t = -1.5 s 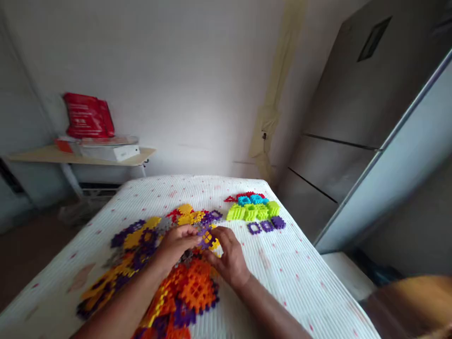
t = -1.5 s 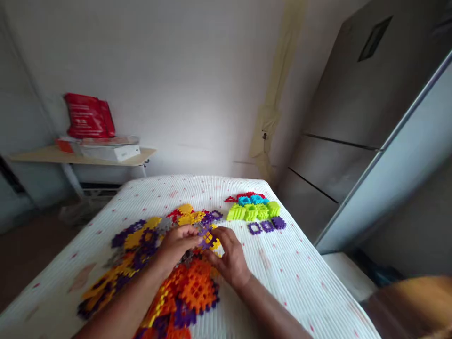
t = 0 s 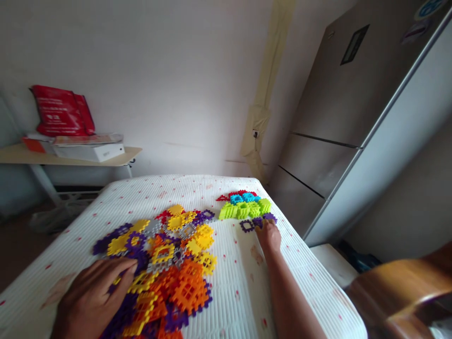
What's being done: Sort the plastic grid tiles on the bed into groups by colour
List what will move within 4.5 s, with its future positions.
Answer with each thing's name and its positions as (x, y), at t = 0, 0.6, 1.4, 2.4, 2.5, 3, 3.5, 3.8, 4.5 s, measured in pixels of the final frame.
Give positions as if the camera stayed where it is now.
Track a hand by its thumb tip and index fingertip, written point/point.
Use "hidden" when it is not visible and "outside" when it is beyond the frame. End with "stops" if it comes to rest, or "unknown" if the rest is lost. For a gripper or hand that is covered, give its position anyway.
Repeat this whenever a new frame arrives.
solid yellow tile: (204, 233) (204, 233) (204, 233) (207, 236) (223, 228) (276, 231) (277, 230) (275, 228) (280, 231)
solid yellow tile: (197, 244) (197, 244) (197, 244) (197, 244) (197, 244) (197, 244) (197, 244) (197, 244) (205, 229)
left hand: (131, 271)/(135, 266) (179, 255)/(189, 255) (190, 246)/(193, 238) (194, 254)/(203, 238) (191, 252)/(197, 236) (189, 254)/(193, 249) (186, 254)/(199, 243) (183, 259)/(207, 251) (193, 250)/(208, 246)
right hand: (259, 227)/(262, 226) (258, 221)/(256, 221) (234, 229)/(230, 232) (204, 250)/(207, 232) (222, 237)/(225, 221) (278, 236)/(280, 234) (276, 232)/(280, 230) (270, 224)/(271, 222) (258, 225)/(257, 223)

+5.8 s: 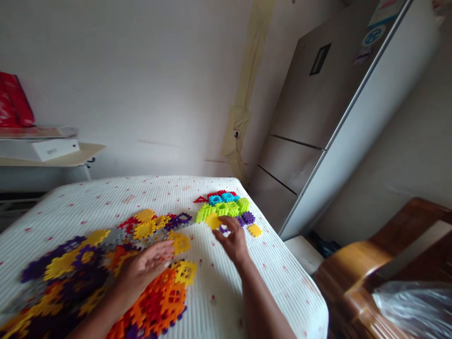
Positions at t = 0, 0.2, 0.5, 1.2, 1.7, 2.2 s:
solid yellow tile: (213, 222) (256, 226) stops
left hand: (171, 259)/(173, 246) (173, 262)/(174, 255) (172, 264)/(174, 257) (167, 255)/(176, 250) (171, 251)/(180, 245) (177, 242)/(179, 236)
right hand: (216, 231)/(218, 220) (257, 228)/(259, 222) (259, 234)/(261, 226) (255, 233)/(259, 225) (252, 222)/(252, 217) (195, 252)/(198, 231)

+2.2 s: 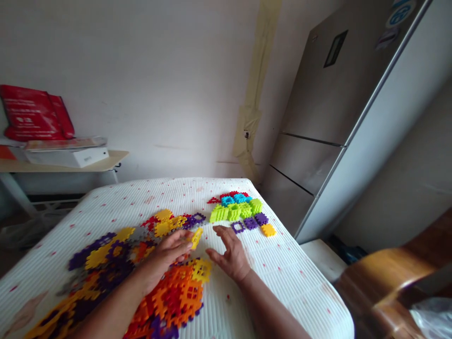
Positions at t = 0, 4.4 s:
yellow square frame tile: (197, 238) (256, 237)
left hand: (193, 241)/(194, 235) (84, 294)/(93, 285)
right hand: (209, 251)/(212, 231) (223, 245)/(221, 250)

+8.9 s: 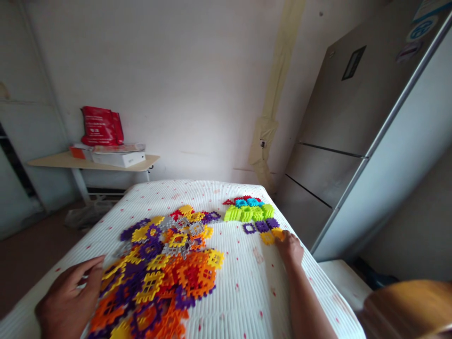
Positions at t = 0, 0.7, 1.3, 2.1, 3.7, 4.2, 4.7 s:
solid yellow tile: (186, 210) (185, 209) (188, 210) (209, 236) (280, 231) stops
right hand: (279, 238)/(283, 233) (276, 229)/(277, 222) (274, 227)/(275, 222) (222, 253)/(225, 233) (280, 235)/(283, 229) stops

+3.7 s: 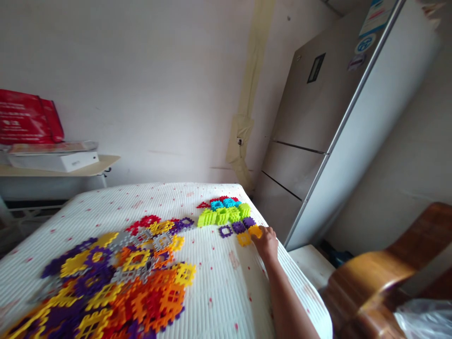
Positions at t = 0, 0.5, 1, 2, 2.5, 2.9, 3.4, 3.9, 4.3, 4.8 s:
solid yellow tile: (107, 239) (107, 239) (107, 239) (81, 262) (130, 267) (146, 274) (192, 240) (256, 230) stops
right hand: (256, 234)/(259, 228) (255, 234)/(258, 229) (254, 236)/(259, 228) (253, 230)/(259, 224) (201, 255)/(202, 240) (142, 301)/(153, 264) (191, 252)/(196, 235) (258, 234)/(260, 228) stops

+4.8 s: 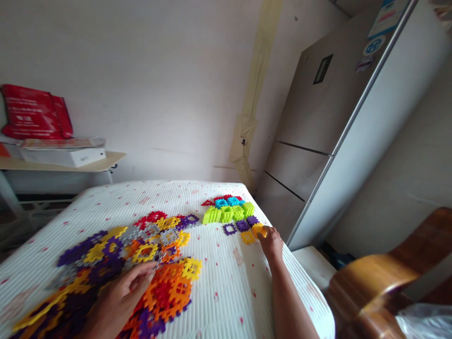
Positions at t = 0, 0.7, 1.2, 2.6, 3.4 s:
left hand: (153, 272)/(157, 268) (155, 272)/(158, 268) (152, 271)/(157, 268) (95, 268)/(103, 257) (9, 281)/(5, 280)
right hand: (261, 233)/(263, 228) (256, 232)/(263, 221) (256, 231)/(262, 222) (271, 226)/(275, 224) (270, 227)/(274, 225)

